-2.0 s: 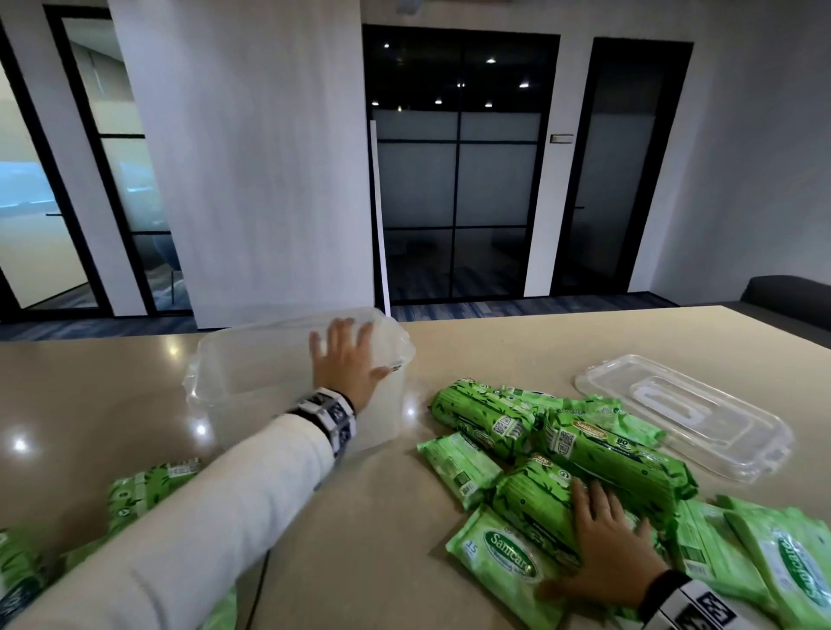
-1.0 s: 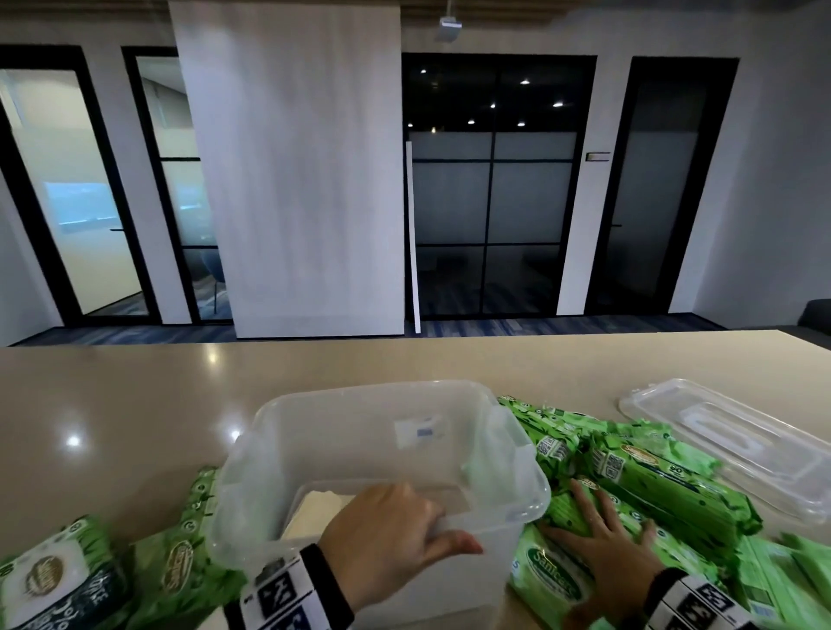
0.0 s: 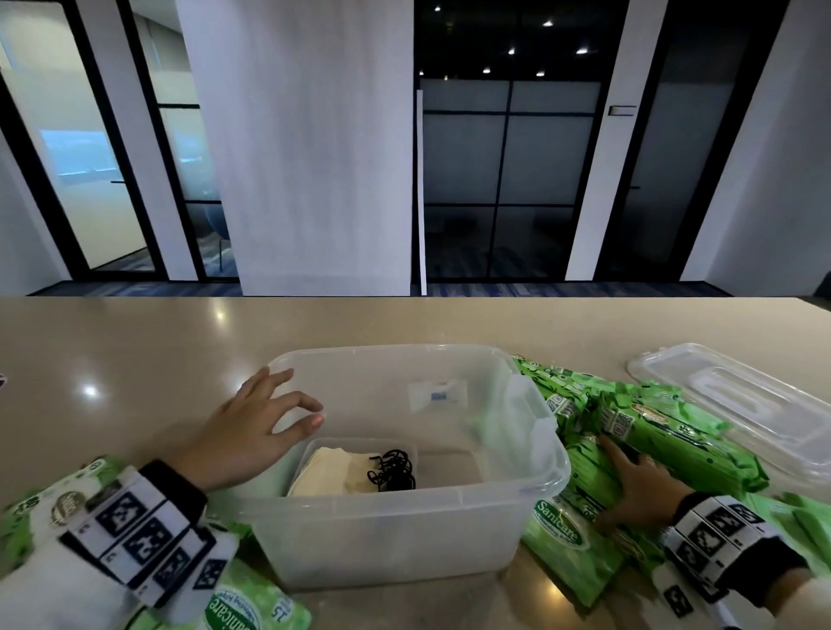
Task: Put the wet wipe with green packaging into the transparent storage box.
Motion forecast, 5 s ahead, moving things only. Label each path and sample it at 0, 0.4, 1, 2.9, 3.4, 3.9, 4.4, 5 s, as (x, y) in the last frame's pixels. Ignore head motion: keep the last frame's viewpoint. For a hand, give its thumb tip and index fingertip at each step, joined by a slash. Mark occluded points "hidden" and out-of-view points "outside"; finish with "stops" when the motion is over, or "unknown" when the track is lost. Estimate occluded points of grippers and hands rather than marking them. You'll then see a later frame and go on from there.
large green wet wipe pack: (608, 500) (615, 498) (646, 333) hidden hidden hidden (421, 442) (435, 438)
left hand: (322, 419)/(321, 414) (328, 426)/(323, 421) (327, 423)/(320, 418) (301, 404)/(314, 407) (311, 409)/(316, 412) (441, 535)/(443, 495) (433, 538)/(427, 478) (436, 523)/(423, 498)
right hand: (579, 530)/(598, 432) (590, 522)/(608, 437) (701, 270)/(604, 295) unknown

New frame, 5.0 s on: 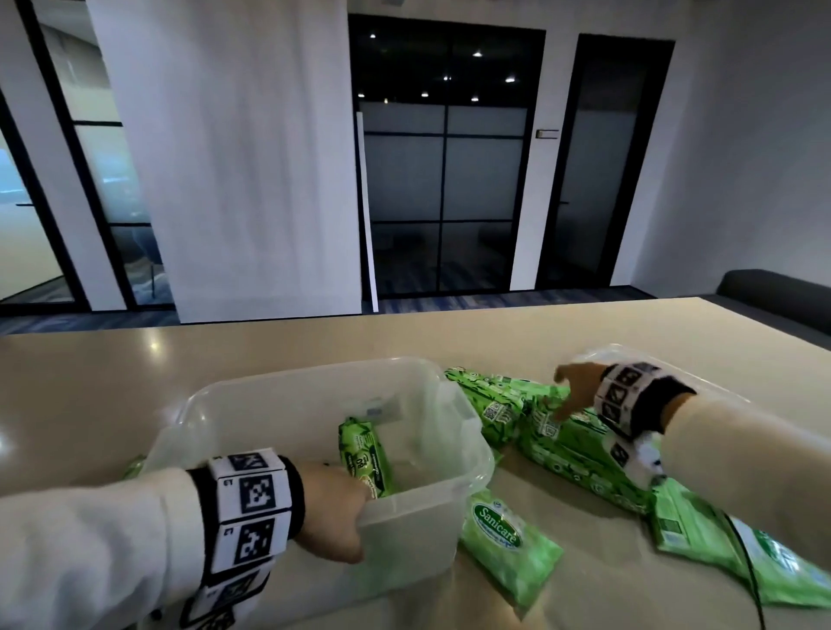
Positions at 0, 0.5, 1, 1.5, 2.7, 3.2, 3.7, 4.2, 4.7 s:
large green wet wipe pack: (587, 452) (579, 438) (448, 329) (426, 421) (419, 456) stops
large green wet wipe pack: (120, 525) (120, 525) (120, 525) (120, 525) (120, 525) (120, 525) (140, 539) (130, 516) (136, 340)
left hand: (369, 548)/(359, 524) (362, 544)/(350, 526) (360, 538)/(354, 520) (364, 535)/(357, 507) (293, 483)/(309, 453) (130, 475)/(124, 463) (136, 503)/(126, 502) (167, 478)/(125, 481) (187, 342)/(167, 312)
right hand: (548, 412)/(555, 377) (568, 452)/(569, 409) (426, 313)/(447, 270) (389, 427)/(384, 330) (448, 429)/(448, 363) (440, 417)/(430, 377) (432, 416)/(424, 393) stops

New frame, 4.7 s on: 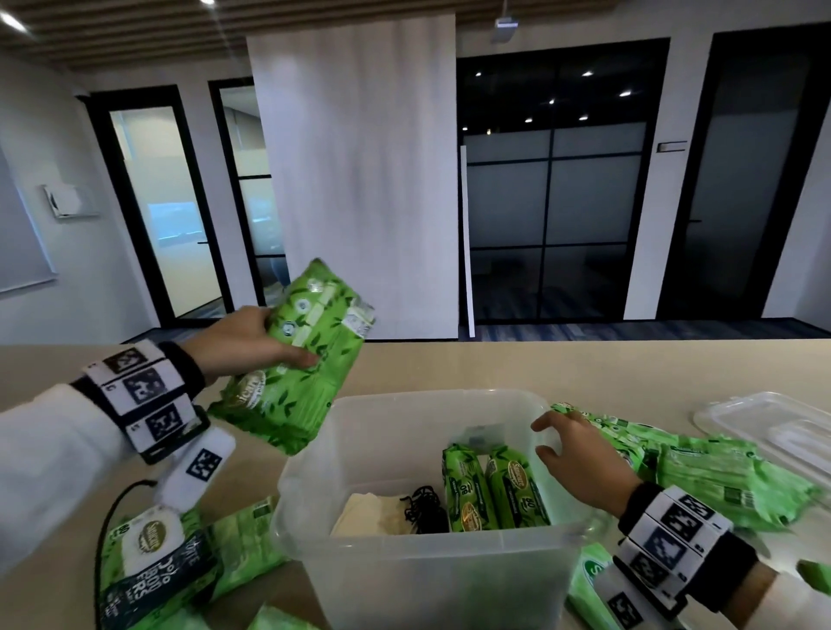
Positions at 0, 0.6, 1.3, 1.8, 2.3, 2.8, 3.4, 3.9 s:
large green wet wipe pack: (293, 357) (496, 451) (478, 480) (509, 484) hidden hidden (491, 476) (491, 476)
left hand: (326, 361)/(311, 334) (472, 426)/(515, 411) (467, 452)/(457, 476) (496, 467)/(468, 490) unknown
right hand: (537, 445)/(530, 425) (546, 415)/(529, 419) (533, 423)/(528, 412) (533, 428)/(529, 415) (533, 432)/(529, 414) (534, 434)/(530, 418) (489, 485)/(483, 434) (484, 513)/(471, 447)

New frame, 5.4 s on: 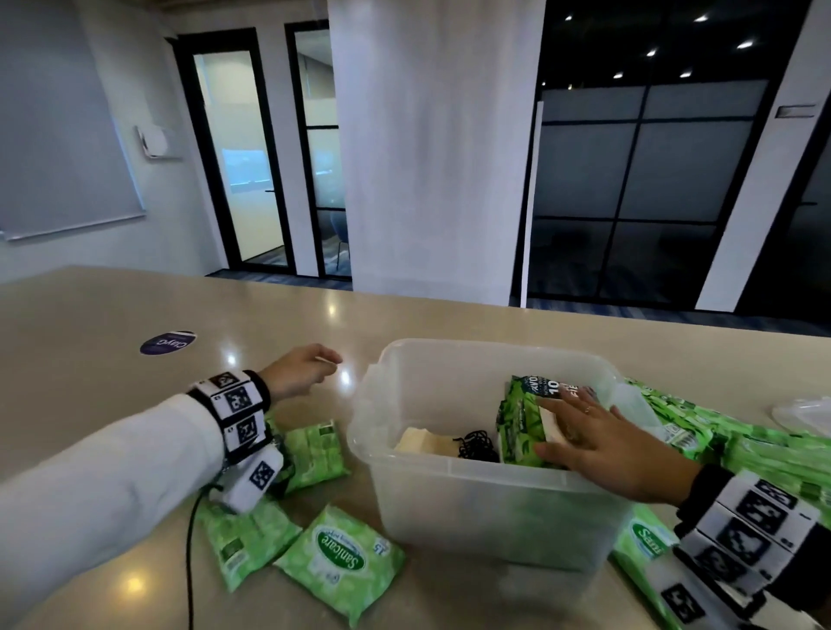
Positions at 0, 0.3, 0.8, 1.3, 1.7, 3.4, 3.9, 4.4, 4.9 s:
large green wet wipe pack: (270, 461) (270, 461) (251, 443) (295, 310) (443, 353) hidden hidden (454, 442) (453, 445)
left hand: (334, 368)/(341, 363) (281, 429)/(253, 399) (256, 446)/(244, 444) (292, 315)/(284, 324) (440, 348)/(430, 359) unknown
right hand: (541, 447)/(527, 398) (543, 449)/(524, 414) (534, 443)/(523, 413) (532, 438)/(525, 406) (534, 434)/(527, 402) (537, 434)/(532, 401) (535, 435)/(530, 399) (542, 430)/(531, 420) (541, 433)/(540, 418)

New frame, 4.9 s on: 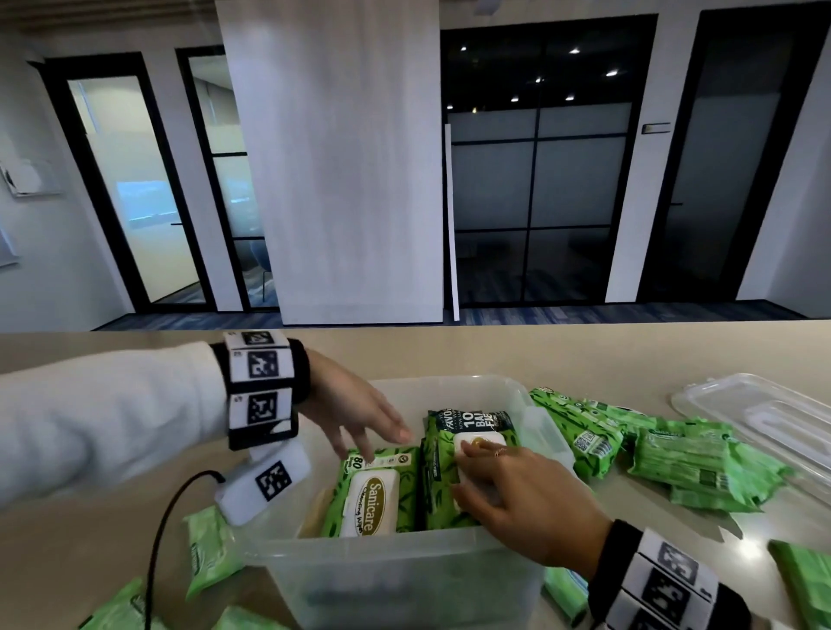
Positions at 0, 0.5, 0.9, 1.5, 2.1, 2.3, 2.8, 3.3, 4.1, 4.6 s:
large green wet wipe pack: (578, 433) (578, 433) (578, 433) (578, 433) (570, 419) (568, 419) (601, 381) (645, 308) (400, 379) (313, 472)
left hand: (404, 442)/(403, 439) (347, 443)/(345, 421) (338, 429)/(349, 408) (329, 413)/(334, 402) (323, 418)/(329, 422) (325, 420)/(329, 410) (320, 414)/(323, 396) (321, 418)/(324, 405) (295, 364)/(317, 380) (245, 385)/(311, 377)
right hand: (450, 484)/(454, 459) (462, 487)/(461, 440) (455, 484)/(461, 444) (549, 384)/(549, 377) (548, 444)/(570, 402) (546, 446)/(572, 409) (591, 388)/(605, 389) (677, 286)/(629, 291) (446, 406)/(396, 347) (349, 472)/(287, 466)

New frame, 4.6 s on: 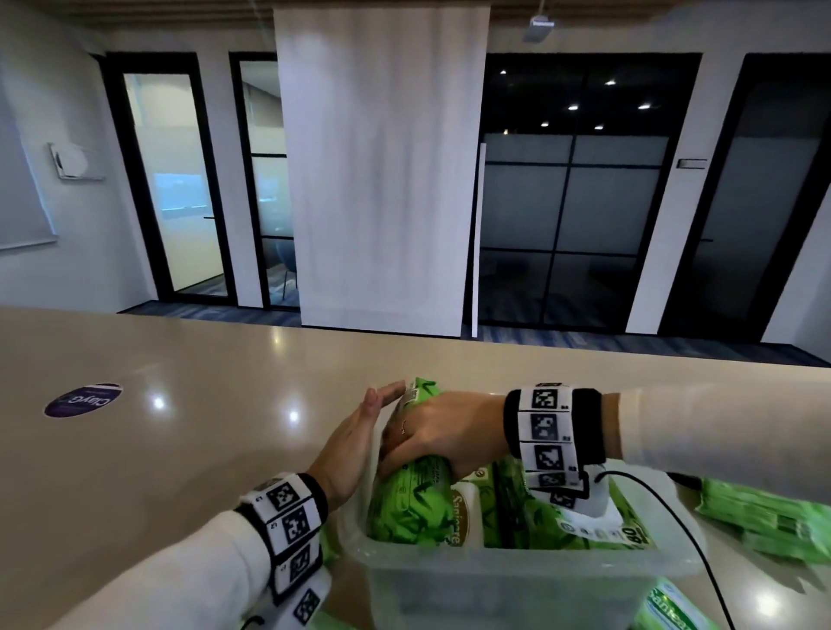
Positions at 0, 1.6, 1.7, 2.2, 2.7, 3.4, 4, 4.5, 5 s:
large green wet wipe pack: (413, 474) (399, 479) (396, 477) (399, 478) (401, 480) (397, 481) (395, 482) (404, 483) (410, 487)
left hand: (369, 382)/(409, 380) (433, 459)/(430, 471) (433, 459)/(431, 468) (430, 460)/(428, 472) (431, 459)/(430, 470) (430, 457)/(430, 466) (430, 479)/(422, 478) (397, 530)/(419, 429) (422, 528)/(425, 431)
right hand: (443, 478)/(384, 466) (458, 525)/(427, 476) (468, 515)/(423, 496) (459, 499)/(422, 492) (444, 504)/(436, 486) (424, 525)/(419, 497) (426, 478)/(428, 473) (459, 516)/(455, 472) (455, 524)/(484, 483)

